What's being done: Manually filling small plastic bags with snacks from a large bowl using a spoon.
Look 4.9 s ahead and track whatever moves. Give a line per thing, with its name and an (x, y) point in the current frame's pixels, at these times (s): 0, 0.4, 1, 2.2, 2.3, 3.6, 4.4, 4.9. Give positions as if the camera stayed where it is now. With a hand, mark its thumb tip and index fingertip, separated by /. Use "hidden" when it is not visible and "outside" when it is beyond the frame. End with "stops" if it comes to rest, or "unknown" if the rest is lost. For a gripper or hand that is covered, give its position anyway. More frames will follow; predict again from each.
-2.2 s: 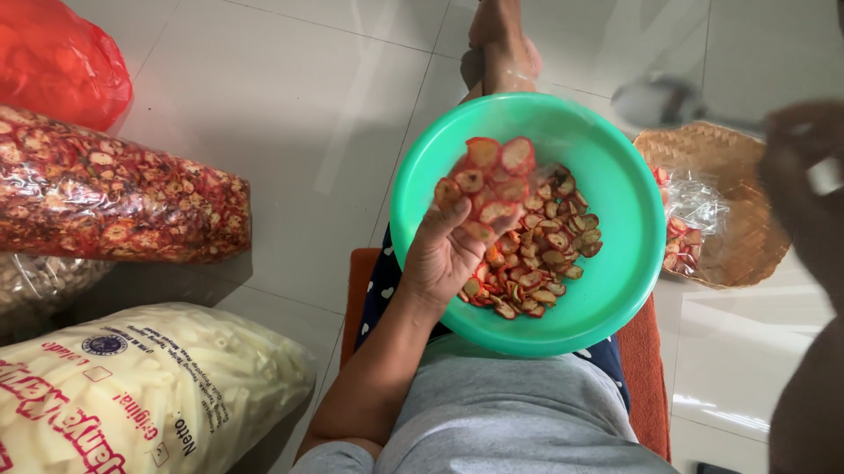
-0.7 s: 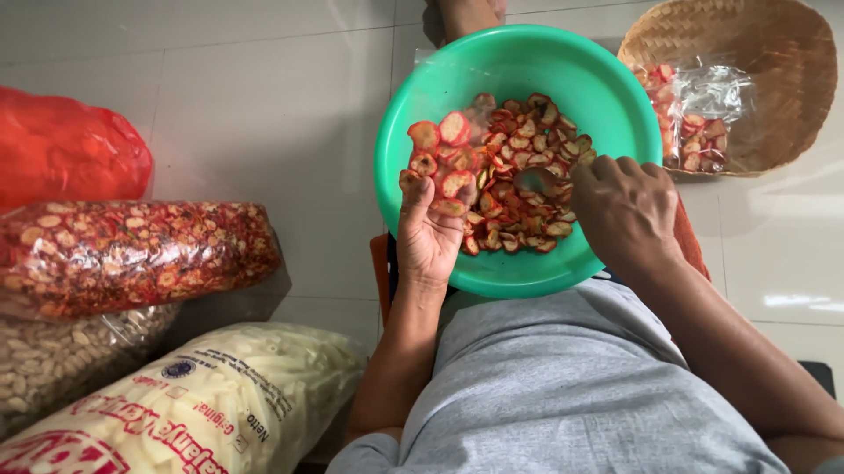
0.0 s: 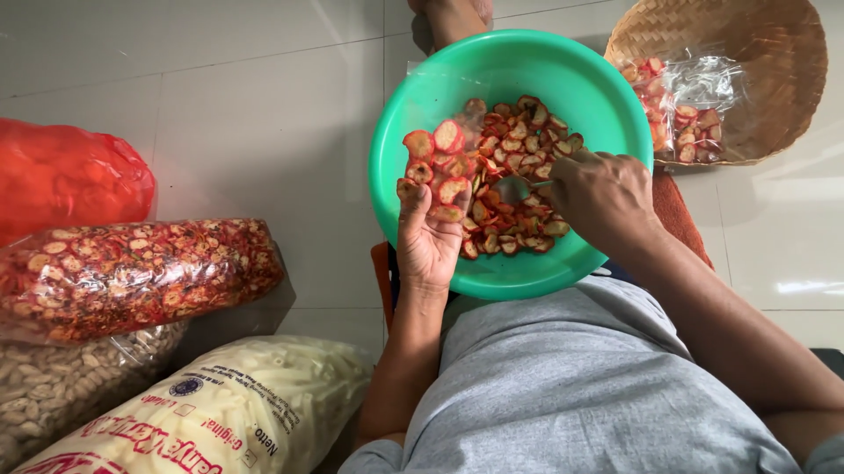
metal spoon: (538, 186) (530, 190) (601, 151) (636, 66) (610, 108) (533, 183) (524, 194) (566, 159)
small clear plastic bag of snacks: (439, 155) (439, 154) (454, 161) (464, 168) (449, 163) (429, 170) (427, 171) (439, 173)
left hand: (425, 185)/(419, 176) (423, 184)/(416, 176) (437, 190)/(433, 168) (452, 204)/(445, 168) (435, 199)/(425, 181) (416, 202)/(406, 191) (415, 203)/(412, 172) (423, 199)/(424, 162)
right hand: (558, 180)/(569, 190) (545, 181)/(554, 190) (646, 152)/(634, 142) (689, 70)/(684, 74) (669, 110)/(659, 107) (552, 183)/(559, 193) (527, 195)/(532, 189) (607, 149)/(597, 151)

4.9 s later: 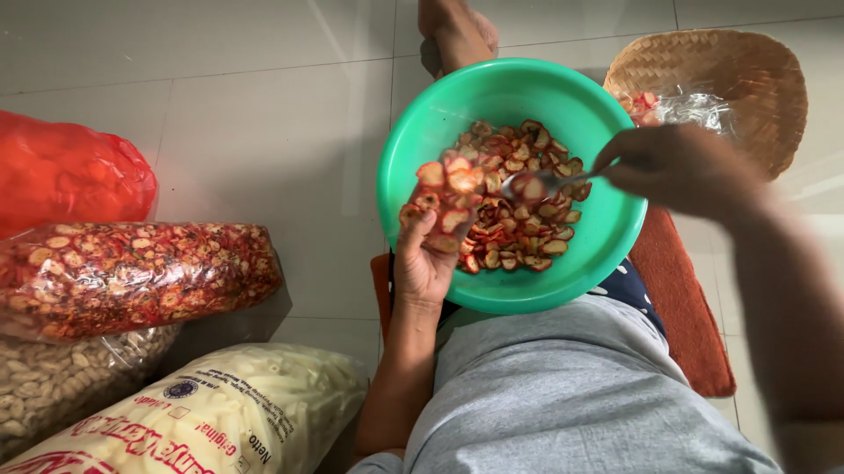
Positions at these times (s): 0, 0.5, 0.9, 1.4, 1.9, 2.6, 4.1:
metal spoon: (570, 179) (599, 111) (550, 111) (577, 167) (567, 195) (561, 200) (611, 102)
small clear plastic bag of snacks: (448, 187) (481, 197) (483, 200) (443, 189) (447, 189) stops
left hand: (433, 210)/(434, 175) (462, 221)/(465, 187) (461, 220)/(475, 193) (430, 213)/(428, 199) (435, 213)/(426, 219) (434, 213)/(434, 185) (433, 215)/(425, 211)
right hand: (609, 172)/(599, 174) (638, 101)/(637, 90) (584, 81)/(590, 103) (605, 146)/(606, 160) (594, 180)/(588, 183) (581, 194)/(580, 193) (664, 100)/(650, 97)

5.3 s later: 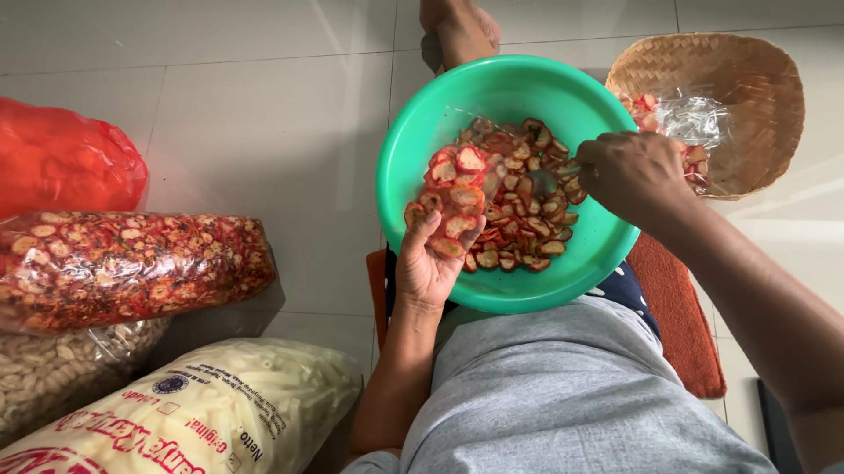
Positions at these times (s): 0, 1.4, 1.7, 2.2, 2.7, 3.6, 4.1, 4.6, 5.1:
metal spoon: (567, 175) (551, 106) (561, 128) (612, 102) (556, 235) (541, 254) stops
small clear plastic bag of snacks: (452, 187) (480, 193) (471, 189) (447, 186) (449, 178) (538, 161) (529, 163) (534, 165) (522, 173)
left hand: (438, 212)/(442, 187) (462, 220)/(471, 192) (454, 219)/(458, 187) (429, 216)/(432, 179) (430, 210)/(433, 173) (511, 228)/(461, 122) (492, 145)/(492, 128) (500, 137)/(510, 142) (480, 142)/(487, 136)
right hand: (590, 163)/(590, 170) (583, 72)/(593, 104) (601, 93)/(617, 135) (692, 90)/(656, 98) (575, 269)/(564, 257) (537, 103)/(530, 126) (592, 80)/(551, 85) (579, 92)/(541, 118) (563, 116)/(558, 127)

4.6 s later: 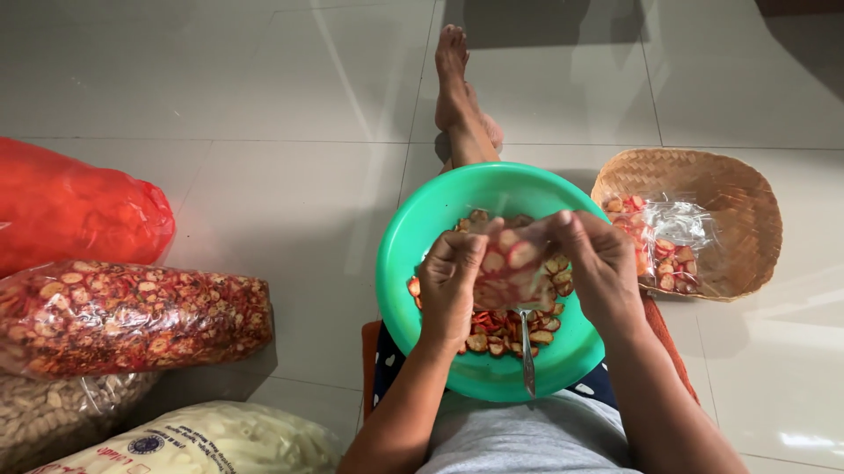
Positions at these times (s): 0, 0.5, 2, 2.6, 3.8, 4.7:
small clear plastic bag of snacks: (512, 263) (503, 269) (501, 258) (504, 260) (494, 259) (496, 256)
left hand: (482, 237)/(492, 242) (467, 239)/(474, 233) (482, 254)/(487, 233) (504, 261)/(498, 230) (486, 251)/(474, 227) (502, 256)/(489, 235)
right hand: (549, 207)/(519, 223) (539, 223)/(535, 231) (505, 273)/(507, 245) (521, 249)/(526, 235) (515, 268)/(509, 249) (511, 264)/(516, 247)

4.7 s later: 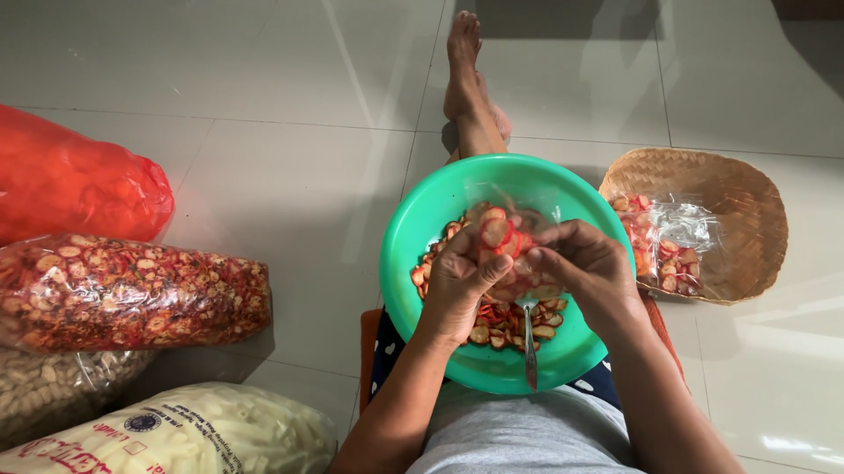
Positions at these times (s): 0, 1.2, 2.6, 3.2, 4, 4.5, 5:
small clear plastic bag of snacks: (510, 248) (522, 248) (530, 264) (526, 264) (511, 248) (518, 247) (521, 264)
left hand: (518, 247)/(505, 226) (510, 259)/(505, 224) (517, 267)/(514, 239) (519, 271)/(510, 226) (505, 263)/(486, 213) (516, 268)/(496, 219) (509, 259)/(505, 229)
right hand: (524, 256)/(530, 239) (533, 246)/(541, 227) (561, 239)/(550, 238) (571, 231)/(555, 227) (526, 270)/(534, 244) (523, 262)/(540, 253) (553, 243)/(550, 236)

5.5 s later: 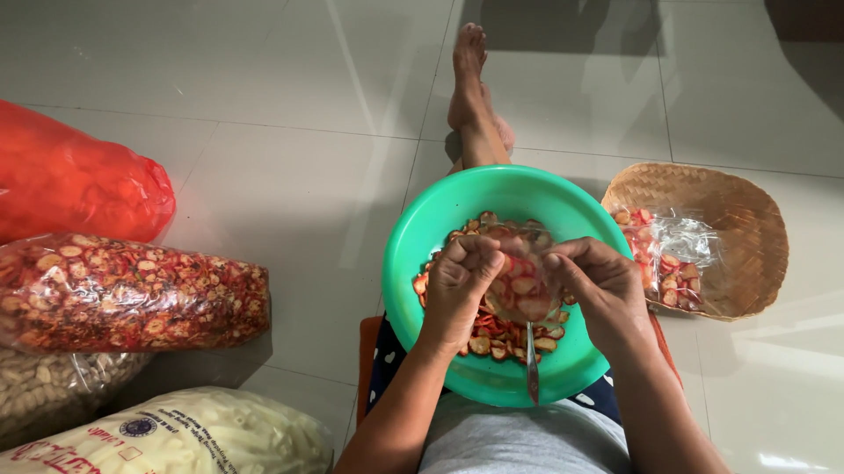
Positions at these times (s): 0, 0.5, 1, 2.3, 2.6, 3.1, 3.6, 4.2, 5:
small clear plastic bag of snacks: (518, 275) (519, 296) (520, 305) (524, 302) (527, 301) (536, 304) (496, 261) (474, 248) (516, 290)
left hand: (500, 255)/(498, 248) (488, 250)/(496, 252) (488, 250)/(492, 250) (500, 259)/(510, 254) (505, 260)/(515, 254) (526, 264)/(533, 257) (480, 289)/(479, 232) (404, 267)/(479, 234) (522, 301)/(523, 261)
right hand: (548, 260)/(545, 260) (565, 253)/(560, 244) (567, 263)/(562, 261) (576, 268)/(553, 270) (575, 283)/(559, 244) (576, 280)/(572, 287) (492, 296)/(497, 268) (458, 388)/(462, 271) (555, 316)/(562, 235)

